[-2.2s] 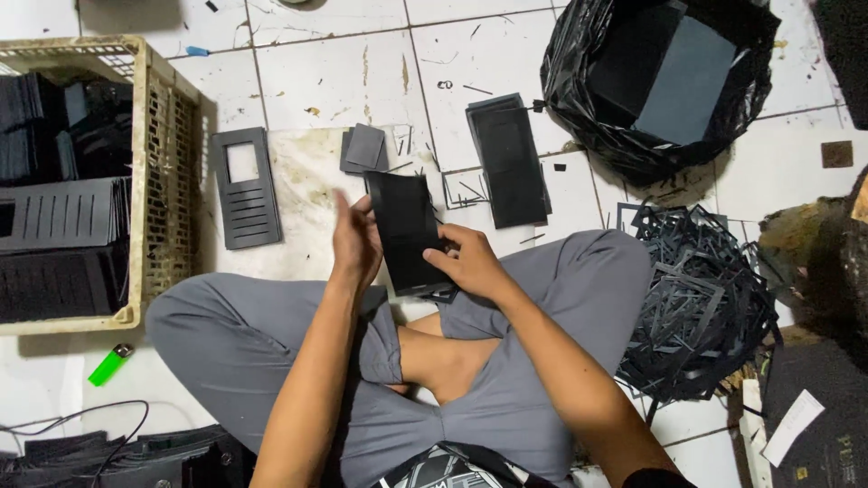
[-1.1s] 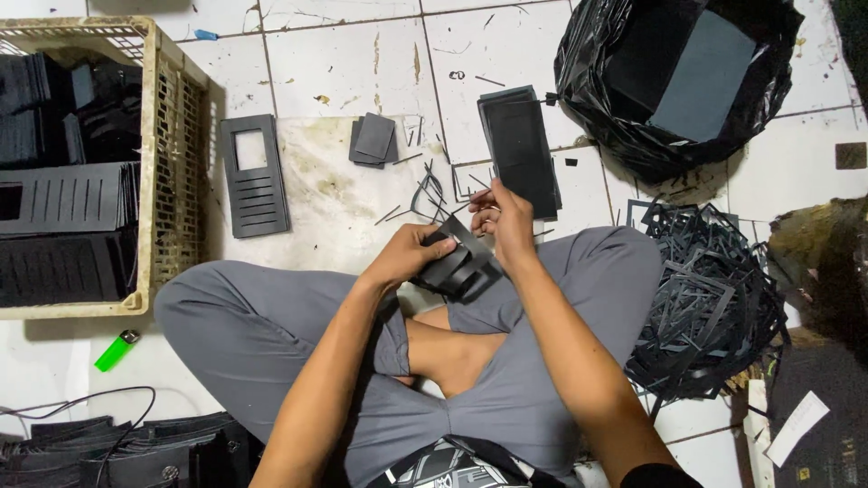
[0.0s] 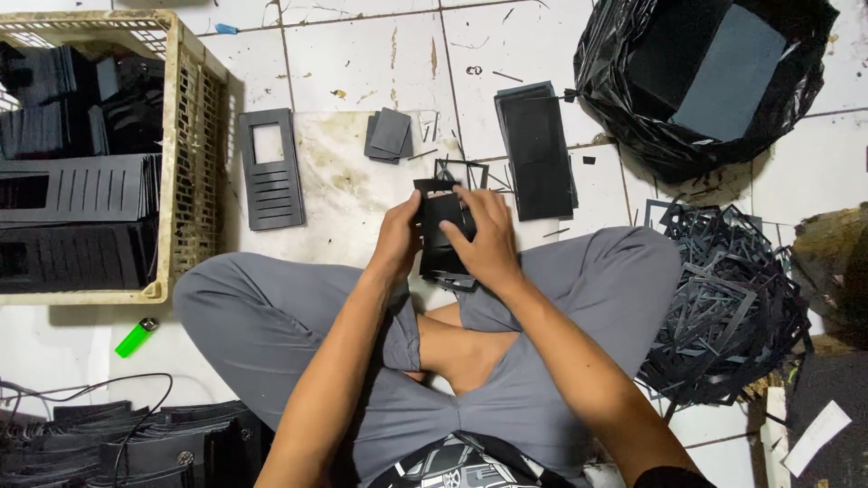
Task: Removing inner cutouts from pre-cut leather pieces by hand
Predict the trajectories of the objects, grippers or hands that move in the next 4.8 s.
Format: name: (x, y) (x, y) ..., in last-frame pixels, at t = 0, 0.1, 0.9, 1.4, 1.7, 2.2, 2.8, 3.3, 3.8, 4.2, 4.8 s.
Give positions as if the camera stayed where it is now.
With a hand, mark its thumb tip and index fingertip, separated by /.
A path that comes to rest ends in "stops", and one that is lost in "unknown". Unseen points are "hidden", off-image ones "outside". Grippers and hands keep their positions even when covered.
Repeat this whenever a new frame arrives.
black slotted leather wallet panel: (443, 233) (440, 233) (443, 231) (442, 228) (429, 221) (364, 197) (426, 209) (450, 217) (447, 223) (458, 234) (453, 221)
left hand: (420, 188)/(441, 199) (417, 192)/(434, 201) (436, 220)/(436, 217) (439, 205)/(439, 212) (426, 210)/(423, 213) (351, 188)/(351, 196) (408, 184)/(415, 191) (438, 207)/(443, 213) (450, 217)/(450, 214) (447, 216)/(444, 205) (440, 207)/(433, 197)
right hand: (442, 224)/(453, 189) (443, 222)/(452, 208) (447, 167)/(451, 158) (467, 233)/(464, 228) (459, 241)/(455, 233) (470, 251)/(460, 254) (488, 211)/(470, 209) (462, 221)/(460, 218) (464, 224)/(462, 228) (467, 212)/(462, 201) (466, 217)/(461, 213)

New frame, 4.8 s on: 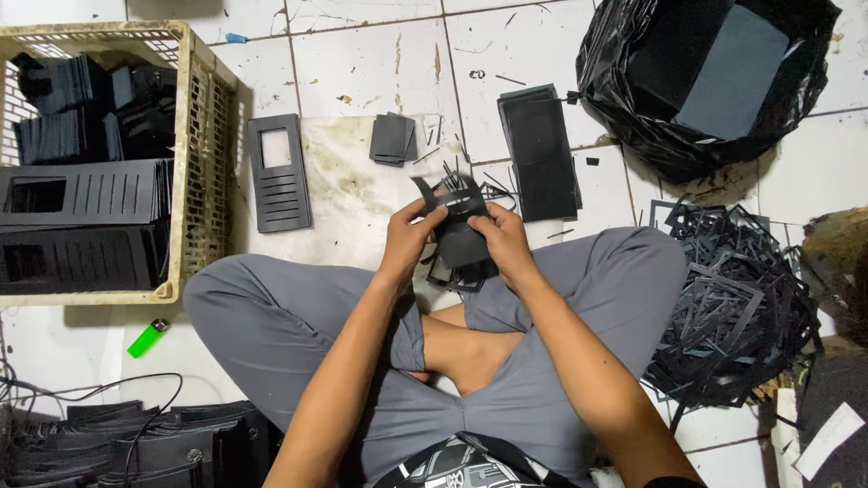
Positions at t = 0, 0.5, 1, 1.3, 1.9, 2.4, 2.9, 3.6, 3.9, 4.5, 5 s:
black slotted leather wallet panel: (458, 224) (455, 215) (452, 218) (453, 217) (453, 215) (452, 209) (448, 209) (447, 206) stops
left hand: (446, 209)/(439, 200) (456, 222)/(449, 217) (444, 208)/(439, 200) (452, 211)/(447, 207) (455, 217)/(451, 214) (442, 200)/(437, 205) (462, 211)/(452, 217) (447, 200)/(440, 205) (456, 210)/(448, 211) stops

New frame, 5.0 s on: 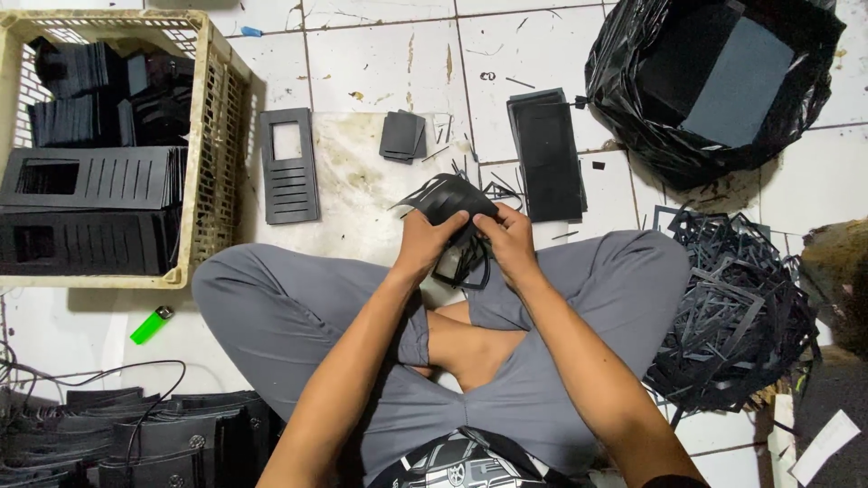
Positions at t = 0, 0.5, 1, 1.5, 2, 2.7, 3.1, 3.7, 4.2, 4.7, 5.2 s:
black slotted leather wallet panel: (450, 203) (447, 199) (440, 204) (450, 218) (450, 220) (453, 217) (455, 222) (456, 212) (447, 216) (451, 209) (448, 204)
left hand: (468, 214)/(457, 211) (457, 204)/(449, 206) (419, 197)/(436, 213) (436, 201)/(453, 212) (446, 205)/(431, 241) (438, 201)/(454, 224) (448, 207)/(448, 233) (443, 208)/(449, 210) (428, 211)/(432, 206) (451, 221)/(447, 195) (434, 208)/(433, 192)
right hand: (474, 217)/(474, 218) (481, 215)/(479, 221) (472, 225)/(456, 214) (464, 221)/(461, 209) (459, 224)/(457, 212) (462, 215)/(462, 209) (461, 214)/(460, 214) (474, 213)/(471, 203) (454, 227)/(451, 222) (460, 220)/(459, 218) (485, 211)/(485, 209)

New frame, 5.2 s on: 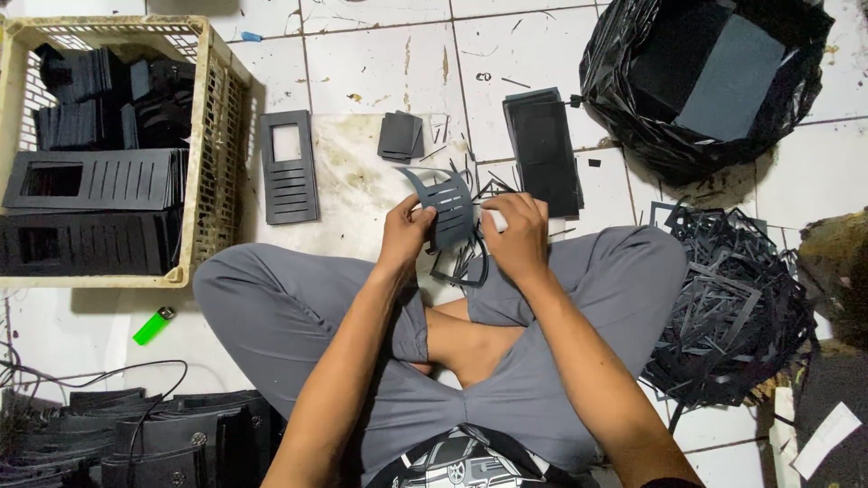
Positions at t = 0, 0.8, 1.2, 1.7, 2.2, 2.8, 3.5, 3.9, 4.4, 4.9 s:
black slotted leather wallet panel: (446, 206) (453, 207) (450, 203) (444, 202) (447, 198) (442, 197) (439, 196) (435, 197) (475, 218) (430, 225)
left hand: (432, 210)/(431, 194) (452, 232)/(449, 198) (441, 217)/(434, 194) (439, 212)/(442, 199) (445, 215)/(448, 202) (429, 206)/(433, 197) (436, 212)/(437, 201) (426, 209)/(425, 198) (422, 211)/(435, 199) (403, 210)/(408, 198)
right hand: (482, 212)/(482, 210) (476, 211)/(474, 211) (491, 214)/(490, 207) (461, 227)/(459, 215) (463, 223)/(462, 219) (492, 209)/(494, 201) (459, 220)/(460, 222) (503, 211)/(506, 210) (486, 215)/(483, 206) (456, 237)/(458, 220)

